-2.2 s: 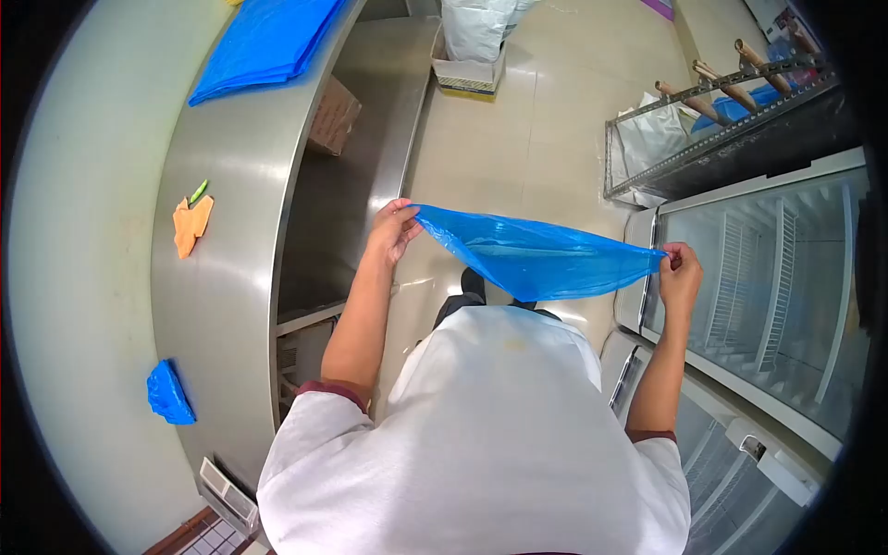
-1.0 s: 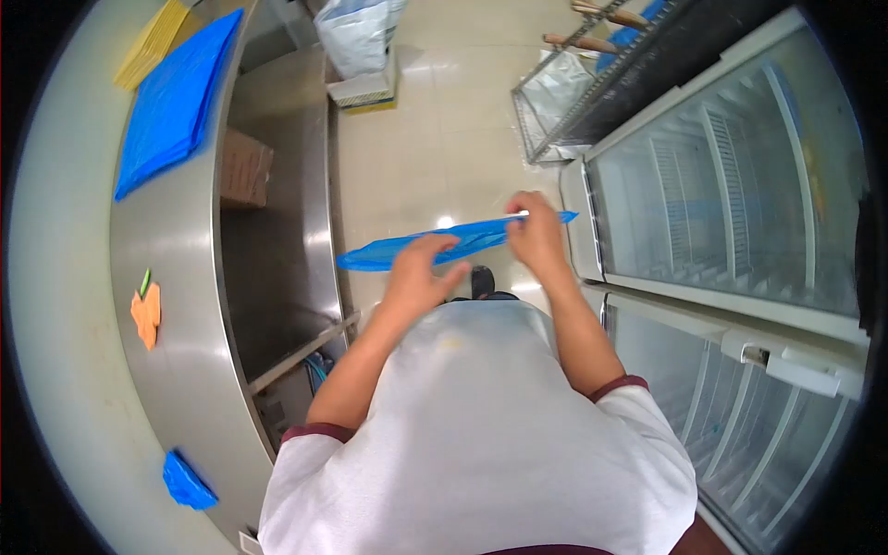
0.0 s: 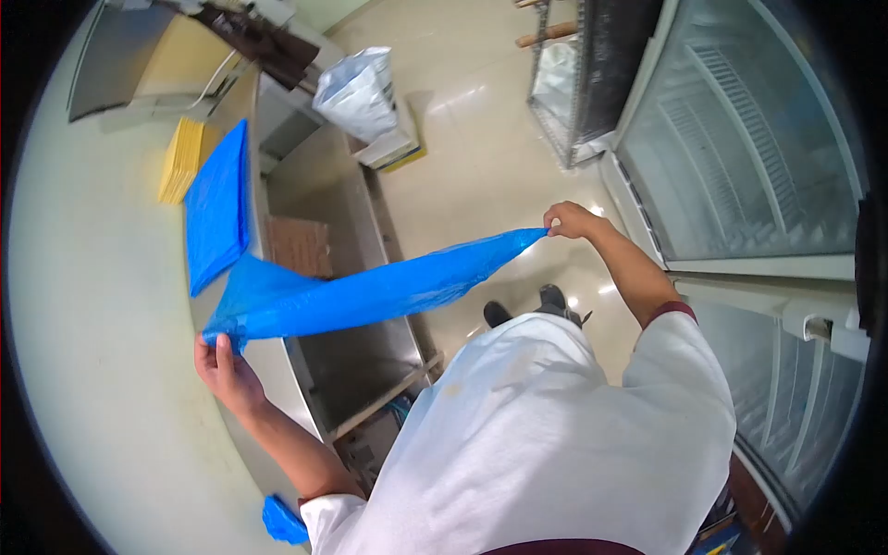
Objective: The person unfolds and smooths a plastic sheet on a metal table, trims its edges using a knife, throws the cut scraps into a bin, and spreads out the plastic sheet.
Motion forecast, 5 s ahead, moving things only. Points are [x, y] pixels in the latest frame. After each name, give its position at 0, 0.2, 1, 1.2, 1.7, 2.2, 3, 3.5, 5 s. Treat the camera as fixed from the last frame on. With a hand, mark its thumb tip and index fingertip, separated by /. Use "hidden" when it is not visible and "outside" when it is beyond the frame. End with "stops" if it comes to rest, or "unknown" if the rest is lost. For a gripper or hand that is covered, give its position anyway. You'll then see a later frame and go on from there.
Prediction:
large blue plastic sheet: [368, 294] [346, 300] [426, 285] [429, 291] [434, 293] [432, 296] [426, 283] [422, 275] [247, 508]
left hand: [220, 336]/[218, 334] [200, 350]/[200, 347] [299, 333]/[287, 317] [309, 332]/[301, 322] [318, 339]/[312, 326] [316, 344]/[314, 335] [312, 335]/[309, 329] [307, 331]/[306, 329] outside
right hand: [553, 237]/[550, 230] [539, 226]/[539, 221] [663, 165]/[660, 160] [680, 170]/[677, 165] [685, 168]/[680, 157] [671, 162]/[665, 154] [672, 146]/[666, 138] [658, 129]/[654, 122] [131, 326]/[132, 325]

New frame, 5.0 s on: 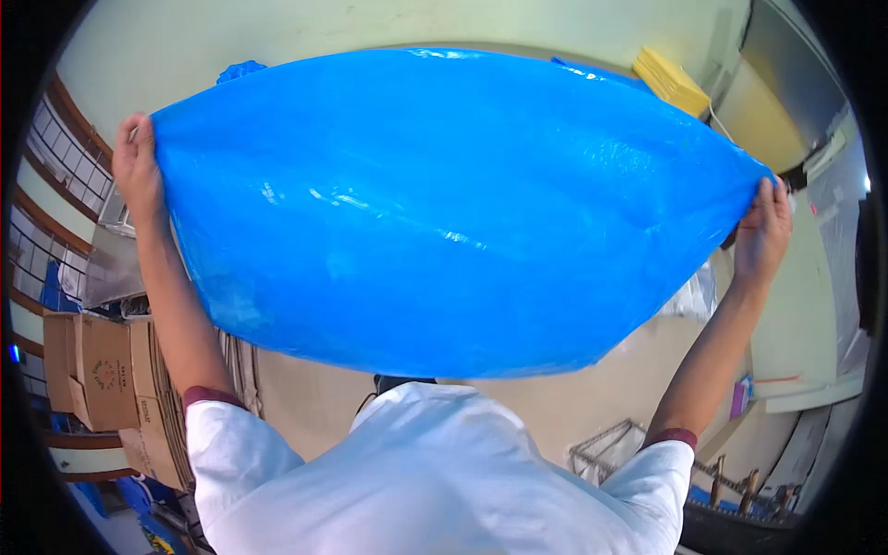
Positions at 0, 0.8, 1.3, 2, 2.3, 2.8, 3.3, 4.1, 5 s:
large blue plastic sheet: [444, 208] [339, 181] [373, 158] [370, 150] [373, 149] [369, 158] [366, 155] [334, 161] [348, 146]
left hand: [146, 115]/[154, 115] [201, 145]/[202, 147] [247, 117]/[250, 122] [250, 146]/[249, 151] [247, 184]/[248, 189] [236, 208]/[239, 211] [229, 231]/[232, 230] [227, 258]/[228, 259] [368, 176]/[364, 146]
right hand: [760, 179]/[754, 169] [440, 89]/[437, 93] [466, 71]/[463, 76] [481, 104]/[481, 109] [487, 128]/[488, 133] [493, 163]/[498, 169] [497, 188]/[497, 194] [517, 192]/[517, 201] [418, 162]/[427, 133]

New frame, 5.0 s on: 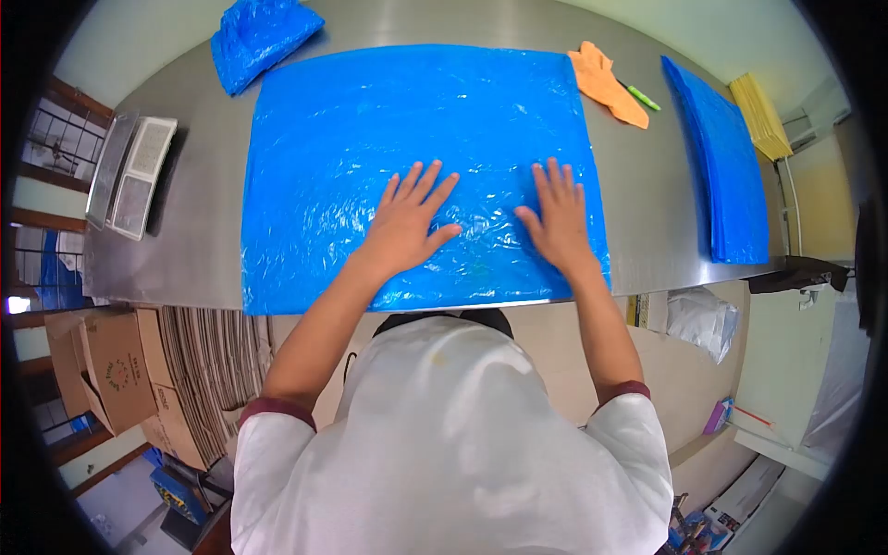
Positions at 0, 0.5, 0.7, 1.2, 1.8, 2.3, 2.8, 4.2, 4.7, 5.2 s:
large blue plastic sheet: [423, 166] [414, 156] [417, 151] [436, 142] [444, 141] [429, 151] [383, 167] [383, 163] [414, 155] [455, 149]
left hand: [454, 227]/[452, 177] [381, 194]/[360, 151] [382, 179]/[363, 137] [551, 89]/[549, 64] [568, 204]/[580, 167] [545, 267]/[564, 224] [447, 312]/[447, 261] [239, 154]/[220, 142] [537, 193]/[547, 155] [549, 89]/[555, 71]
right hand: [521, 209]/[540, 168] [523, 169]/[551, 137] [524, 159]/[552, 128] [521, 234]/[554, 196] [539, 291]/[573, 254] [556, 307]/[588, 279] [537, 250]/[562, 217] [543, 253]/[566, 220] [569, 280]/[593, 271] [576, 270]/[588, 272]

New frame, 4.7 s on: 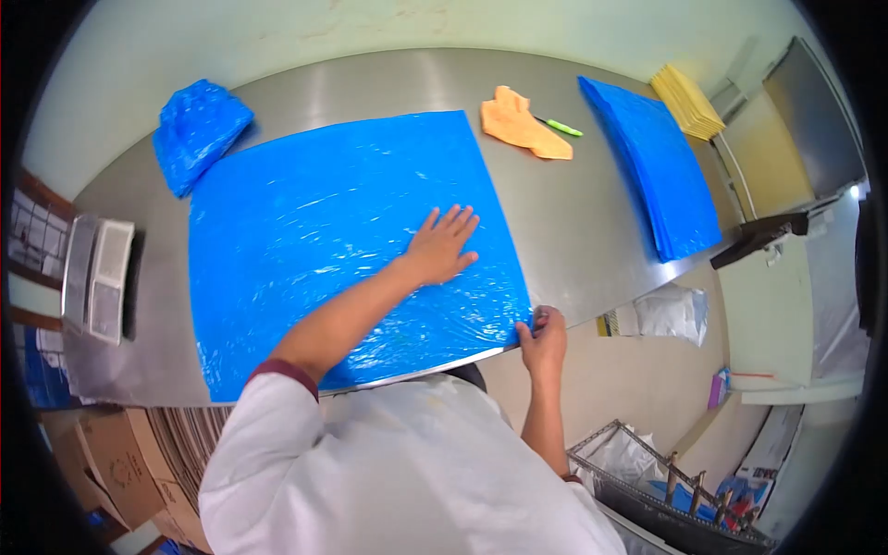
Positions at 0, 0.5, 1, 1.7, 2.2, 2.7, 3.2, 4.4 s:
large blue plastic sheet: [354, 243] [390, 229] [404, 226] [383, 225] [381, 221] [383, 222] [386, 220] [400, 219]
left hand: [473, 255]/[475, 217] [469, 147]/[473, 126] [456, 123]/[463, 122] [438, 112]/[446, 110] [442, 106]/[442, 107] [447, 114]/[449, 110] [445, 112]/[447, 109] [479, 154]/[461, 122]
right hand: [520, 327]/[541, 312] [524, 316]/[535, 315] [525, 316]/[534, 296] [522, 322]/[518, 302] stops

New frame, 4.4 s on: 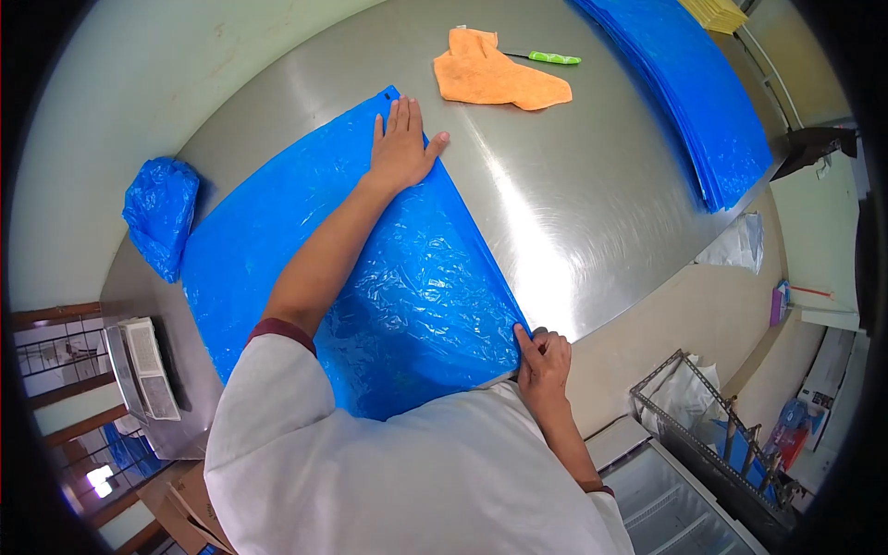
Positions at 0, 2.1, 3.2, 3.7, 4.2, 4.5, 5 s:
left hand: [443, 134]/[409, 99] [387, 94]/[385, 92] [394, 93]/[381, 84] [395, 89]/[390, 81] [396, 86]/[392, 80] [433, 132]/[416, 99] [496, 214]/[477, 165]
right hand: [528, 351]/[518, 328] [529, 360]/[528, 341] stops

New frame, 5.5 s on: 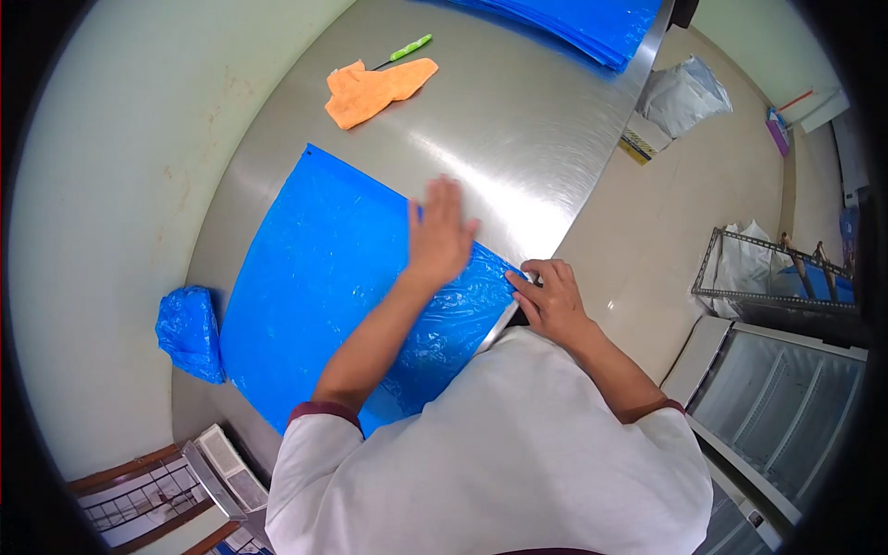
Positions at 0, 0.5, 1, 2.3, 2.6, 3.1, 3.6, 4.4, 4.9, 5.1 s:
large blue plastic sheet: [347, 284] [360, 300] [360, 306] [335, 316] [348, 344] [359, 353] [361, 352] [363, 350] [364, 352] hidden
green-handled knife: [402, 53] [402, 53] [402, 53] [431, 59] [531, 121] [584, 282] [567, 304] [557, 302] [549, 301] [539, 294]
right hand: [521, 297]/[512, 277] [547, 295]/[539, 276] [552, 300]/[533, 282] [461, 65]/[455, 52] [559, 135]/[555, 120] [598, 301]/[590, 310] [583, 319]/[581, 330] [565, 317]/[563, 328] [558, 314]/[556, 325] [545, 305]/[544, 317]

